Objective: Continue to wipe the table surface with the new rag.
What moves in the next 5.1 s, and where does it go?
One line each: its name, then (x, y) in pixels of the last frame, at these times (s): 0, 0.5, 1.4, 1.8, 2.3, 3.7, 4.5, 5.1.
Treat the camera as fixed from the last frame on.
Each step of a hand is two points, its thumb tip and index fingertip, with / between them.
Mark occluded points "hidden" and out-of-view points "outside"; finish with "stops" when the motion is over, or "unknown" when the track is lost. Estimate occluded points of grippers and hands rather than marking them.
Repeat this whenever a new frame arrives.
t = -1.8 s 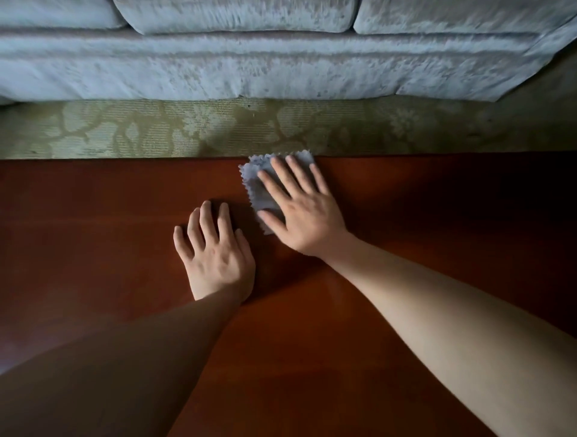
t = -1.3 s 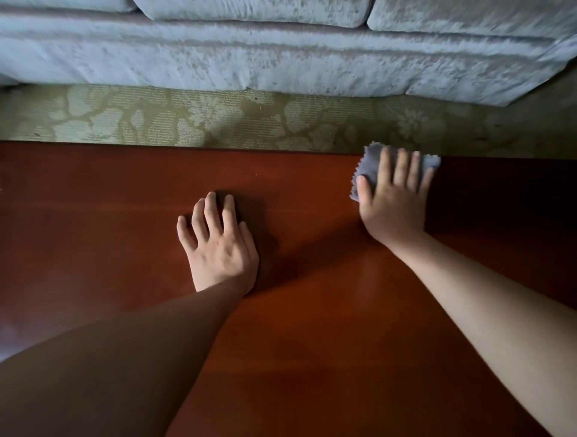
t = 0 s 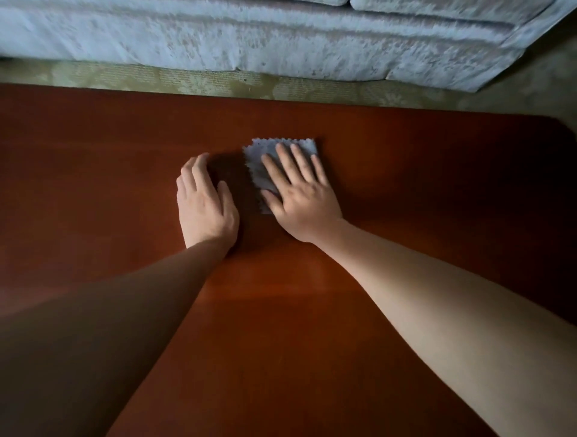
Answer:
gray rag with zigzag edges: (283, 174) (386, 218) (413, 301) (233, 369) (401, 381) outside outside outside
left hand: (219, 185)/(203, 157) (246, 218)/(238, 196) (222, 285)/(196, 253) (181, 296)/(192, 268) (226, 361)/(209, 327) (213, 428)/(202, 383) (328, 428)/(303, 384) (445, 416)/(418, 371)
right hand: (265, 190)/(270, 155) (358, 229)/(380, 199) (386, 313)/(407, 276) (200, 397)/(219, 343) (374, 403)/(388, 351) outside/(355, 436) outside/(435, 434) outside/(550, 407)

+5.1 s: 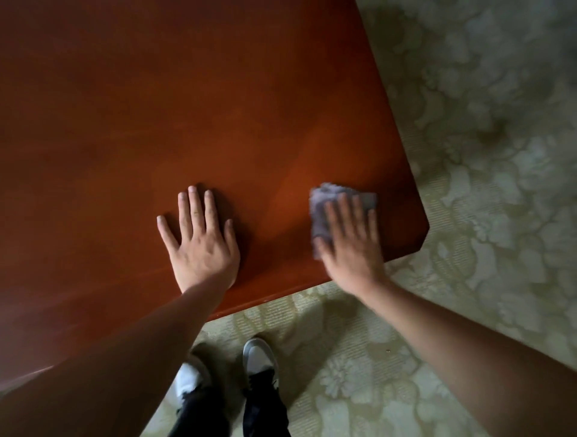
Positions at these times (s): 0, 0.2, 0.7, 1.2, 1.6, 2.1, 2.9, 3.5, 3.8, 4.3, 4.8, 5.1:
gray rag with zigzag edges: (343, 222) (297, 247) (386, 214) (367, 201) (318, 190) (261, 223) (275, 149) (345, 132) (334, 124) (196, 107) (359, 63) (263, 55)
left hand: (224, 220)/(200, 193) (224, 220)/(200, 192) (225, 219)/(203, 198) (220, 151)/(202, 130) (208, 148)/(200, 133) (205, 154)/(201, 133) (192, 144)/(175, 132) (148, 109)/(125, 95) (148, 109)/(127, 96) (133, 105)/(130, 96) (149, 64)/(134, 56) (149, 62)/(135, 54)
right hand: (318, 234)/(333, 204) (280, 272)/(284, 232) (358, 220)/(382, 199) (346, 218)/(356, 186) (295, 208)/(307, 175) (261, 254)/(246, 217) (251, 173)/(262, 137) (328, 144)/(340, 121) (313, 128)/(332, 115) (181, 122)/(181, 90) (342, 69)/(355, 56) (243, 68)/(250, 40)

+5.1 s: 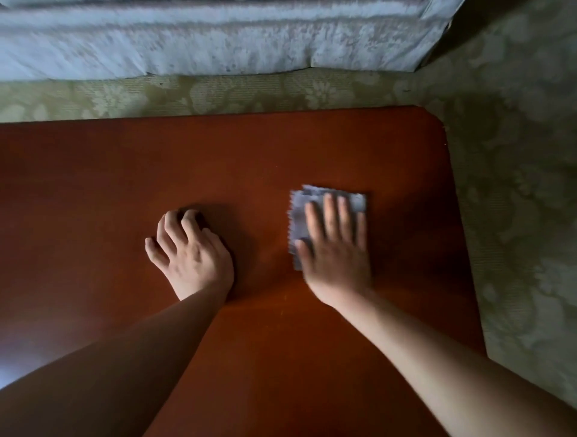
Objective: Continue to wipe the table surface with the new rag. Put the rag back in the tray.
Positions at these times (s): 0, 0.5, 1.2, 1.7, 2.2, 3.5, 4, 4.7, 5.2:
gray rag with zigzag edges: (326, 227) (329, 153) (215, 155) (393, 132) (317, 136) (268, 337) (268, 335) hidden hidden
left hand: (202, 234)/(191, 218) (211, 229)/(191, 219) (217, 227)/(189, 216) (216, 226)/(188, 216) (215, 227)/(191, 216) (195, 296)/(196, 272) (251, 347)/(221, 337) unknown
right hand: (301, 242)/(315, 205) (308, 165)/(320, 135) (201, 174)/(199, 140) (371, 137)/(387, 112) (291, 144)/(311, 116) (242, 358)/(251, 312) (289, 336)/(307, 328) unknown

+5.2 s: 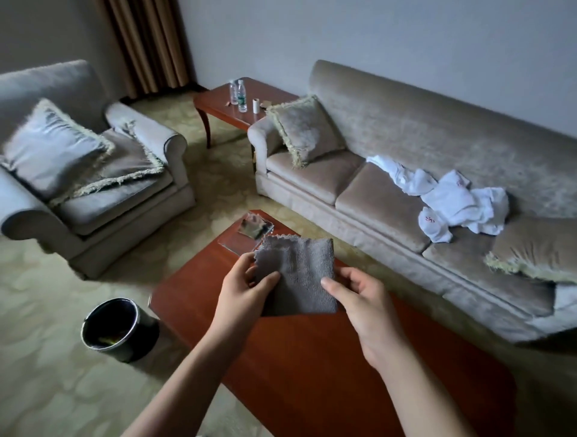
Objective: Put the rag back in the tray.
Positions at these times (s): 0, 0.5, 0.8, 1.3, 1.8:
gray rag with zigzag edges: (296, 276) (184, 224) (212, 212) (234, 225) (239, 241)
left hand: (277, 276)/(276, 259) (166, 219)/(163, 208) (200, 212)/(201, 203) (225, 223)/(225, 219) (231, 236)/(229, 235)
right hand: (324, 282)/(324, 276) (205, 230)/(212, 228) (228, 218)/(229, 221) (242, 232)/(241, 234) (246, 246)/(248, 248)

